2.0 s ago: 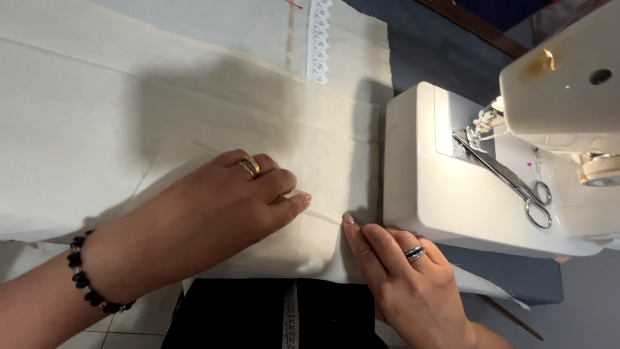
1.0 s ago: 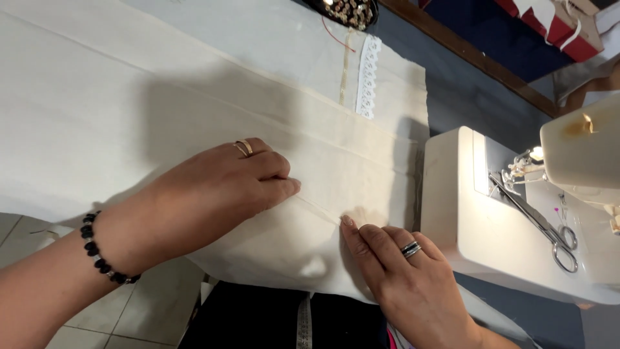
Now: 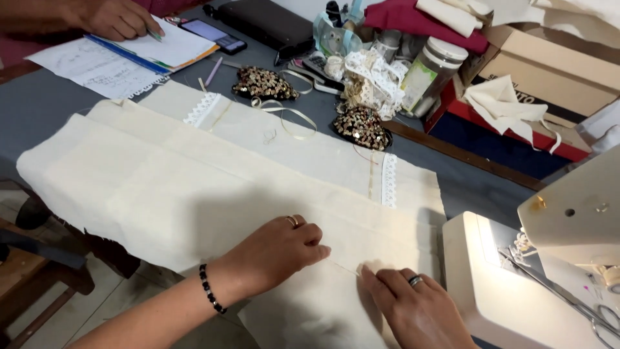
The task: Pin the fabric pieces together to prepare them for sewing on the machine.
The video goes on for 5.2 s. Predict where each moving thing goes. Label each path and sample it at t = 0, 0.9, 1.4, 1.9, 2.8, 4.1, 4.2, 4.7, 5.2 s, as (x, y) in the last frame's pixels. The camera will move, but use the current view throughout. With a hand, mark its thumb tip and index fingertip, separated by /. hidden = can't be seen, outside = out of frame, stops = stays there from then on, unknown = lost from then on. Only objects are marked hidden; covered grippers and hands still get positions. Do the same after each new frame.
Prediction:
cream fabric piece with folded hem: (334, 305) (336, 324) (333, 327) (339, 321) (364, 326) (354, 325) (352, 325) (349, 321) (343, 324)
left hand: (301, 249)/(315, 255) (280, 249)/(296, 256) (289, 246)/(292, 254) (311, 259)/(293, 254) (313, 246)/(310, 246) (287, 273)/(299, 266) (291, 282)/(316, 257) (279, 289)/(322, 254) (267, 285)/(315, 250)
right hand: (394, 300)/(367, 268) (367, 287)/(341, 258) (331, 264)/(313, 241) (399, 299)/(360, 274) (359, 279)/(359, 271) (355, 279)/(337, 271) (358, 279)/(336, 270) (368, 283)/(349, 269) (372, 289)/(335, 266)

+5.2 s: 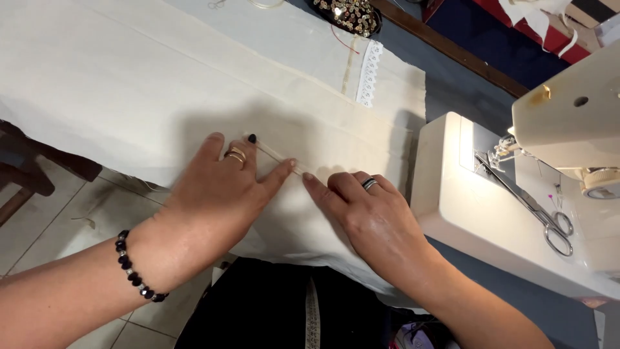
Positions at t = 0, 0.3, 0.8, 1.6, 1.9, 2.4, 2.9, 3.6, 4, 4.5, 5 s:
cream fabric piece with folded hem: (318, 236) (316, 233) (320, 233) (332, 236) (335, 235) (330, 239) (320, 239) (334, 244) (342, 250) stops
left hand: (236, 194)/(291, 160) (252, 185)/(283, 157) (253, 198)/(308, 175) (241, 200)/(307, 175) (242, 203)/(304, 175) (254, 206)/(308, 180) (265, 207)/(313, 185) (251, 198)/(309, 186) (250, 188)/(306, 182) (257, 189)/(307, 183) (273, 213)/(322, 191)
right hand: (351, 202)/(313, 177) (369, 212)/(335, 194) (373, 220)/(352, 203) (377, 211)/(365, 202) (390, 211)/(367, 205) (381, 232)/(356, 216) (354, 221)/(331, 197) (498, 282)/(486, 260) (570, 208)/(577, 218) (598, 219)/outside (510, 277)/(489, 280)

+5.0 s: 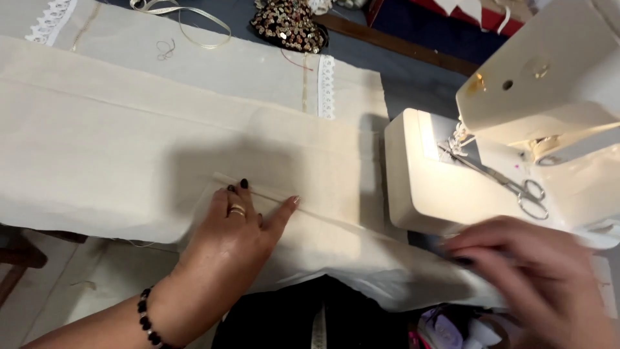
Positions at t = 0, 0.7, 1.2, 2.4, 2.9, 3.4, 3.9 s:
cream fabric piece with folded hem: (325, 250) (321, 257) (316, 260) (328, 258) (327, 260) (329, 264) (314, 259)
blue-headed sewing pin: hidden (315, 205) (302, 207) (299, 209) (300, 207) (277, 214) hidden
left hand: (250, 230)/(291, 200) (285, 201)/(271, 205) (278, 204)/(273, 204) (286, 210)/(286, 210) (280, 200)/(291, 206) (244, 203)/(254, 204) (273, 215)/(294, 208)
right hand: (465, 239)/(450, 246) (322, 197)/(319, 195) (318, 211)/(304, 204) (307, 213)/(304, 212) (310, 213)/(307, 214) (341, 238)/(337, 214) (335, 236)/(325, 221)

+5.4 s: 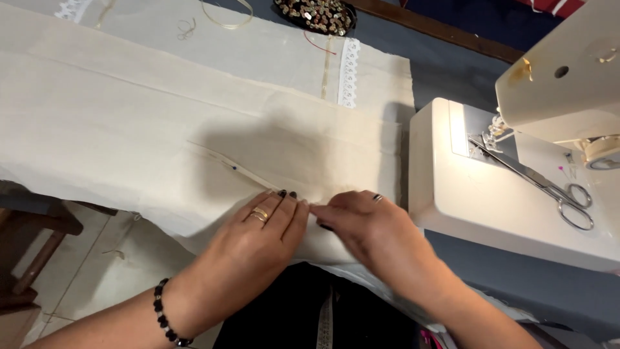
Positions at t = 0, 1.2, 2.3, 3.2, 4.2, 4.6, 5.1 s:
cream fabric piece with folded hem: (325, 242) (329, 240) (334, 247) (344, 248) (335, 249) stops
pink-headed sewing pin: (562, 171) (562, 171) hidden hidden (338, 225) stops
left hand: (283, 226)/(306, 202) (303, 243)/(322, 205) (317, 219)/(344, 220) (315, 246)/(346, 212) (287, 209)/(309, 217) (287, 209)/(309, 217) (299, 210)/(305, 222)
right hand: (342, 223)/(316, 209) (359, 232)/(343, 221) (573, 170)/(574, 181) (382, 242)/(366, 233) (361, 235)/(357, 230) (360, 238)/(352, 234) (356, 237)/(353, 237)

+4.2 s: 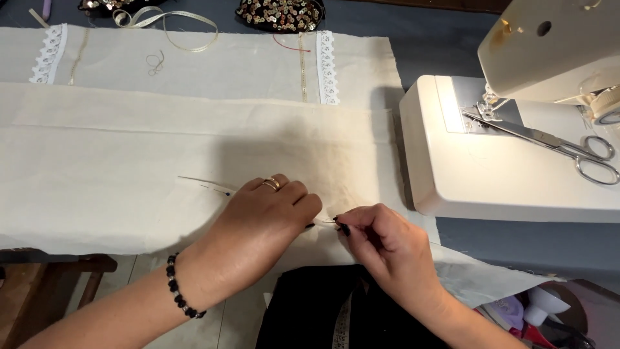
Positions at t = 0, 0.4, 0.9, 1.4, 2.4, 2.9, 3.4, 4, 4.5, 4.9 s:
cream fabric piece with folded hem: (327, 247) (324, 248) (324, 251) (321, 249) (320, 258) (334, 250) (331, 256) (275, 237) (255, 230) (249, 239)
pink-headed sewing pin: (329, 222) (327, 225) (326, 227) (324, 230) (325, 237) (326, 228) (295, 226) (225, 180) hidden hidden
left hand: (274, 216)/(297, 221) (275, 216)/(297, 220) (288, 215)/(296, 225) (305, 220)/(296, 228) (309, 230)/(318, 243) (283, 215)/(266, 223) (240, 215)/(240, 213) (190, 173)/(191, 164) (262, 206)/(287, 189) (224, 216)/(269, 189)
right hand: (351, 229)/(345, 224) (349, 232)/(339, 230) (345, 232)/(340, 233) (339, 235)/(335, 237) (341, 237)/(339, 237) (388, 247)/(393, 241) (450, 285)/(455, 279) (469, 246)/(478, 243) (359, 228)/(353, 206) (346, 216)/(319, 205)

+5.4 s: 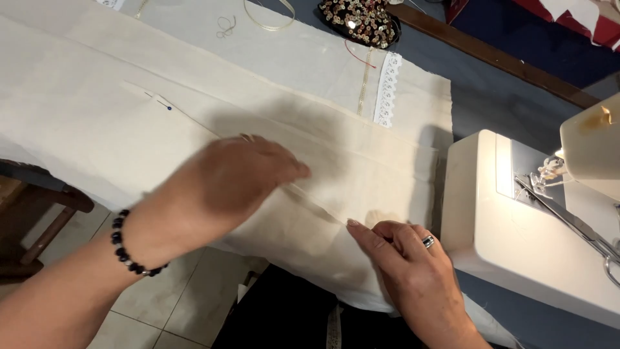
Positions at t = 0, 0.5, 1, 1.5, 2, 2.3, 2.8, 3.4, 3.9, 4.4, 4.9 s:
cream fabric piece with folded hem: (271, 231) (274, 246) (274, 244) (264, 228) (262, 227) (255, 221) (242, 208) (231, 201) (228, 201) (231, 214) (230, 203)
left hand: (271, 177)/(306, 172) (283, 196)/(299, 207) (294, 193)/(306, 202) (259, 173)/(263, 195) (246, 183)/(281, 178) (217, 183)/(262, 171) (294, 206)/(309, 188) (280, 189)/(290, 211) (294, 209)/(301, 194) (304, 243)/(260, 174) (324, 286)/(321, 210)
right hand: (385, 236)/(355, 223) (375, 240)/(352, 225) (328, 213)/(326, 206) (336, 214)/(326, 207) (349, 217)/(316, 203) (360, 220)/(316, 201) (343, 216)/(316, 200) (348, 229)/(337, 214) (343, 225)/(329, 216) (353, 229)/(330, 220) (355, 233)/(332, 217)

